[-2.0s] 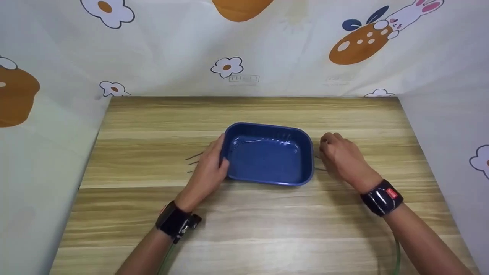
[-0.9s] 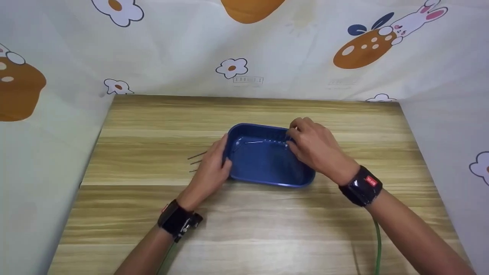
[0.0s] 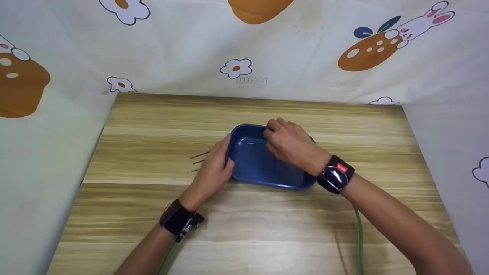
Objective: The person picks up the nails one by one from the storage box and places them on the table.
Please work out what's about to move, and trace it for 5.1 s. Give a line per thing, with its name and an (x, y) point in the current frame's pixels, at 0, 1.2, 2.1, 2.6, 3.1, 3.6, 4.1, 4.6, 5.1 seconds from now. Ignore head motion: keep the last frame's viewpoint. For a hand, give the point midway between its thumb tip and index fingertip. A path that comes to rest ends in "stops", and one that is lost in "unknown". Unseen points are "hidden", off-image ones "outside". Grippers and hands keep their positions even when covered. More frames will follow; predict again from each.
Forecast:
right hand: (265, 144) (254, 149) (255, 149) (258, 152) (269, 141) (296, 134) (324, 133) (330, 148) (328, 153)

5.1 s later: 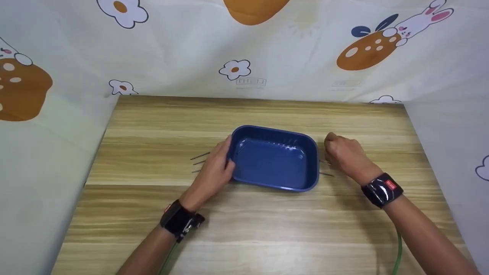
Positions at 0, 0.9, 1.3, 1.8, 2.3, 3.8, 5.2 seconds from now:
right hand: (328, 153) (291, 137) (277, 139) (261, 141) (252, 146) (262, 137) (331, 141)

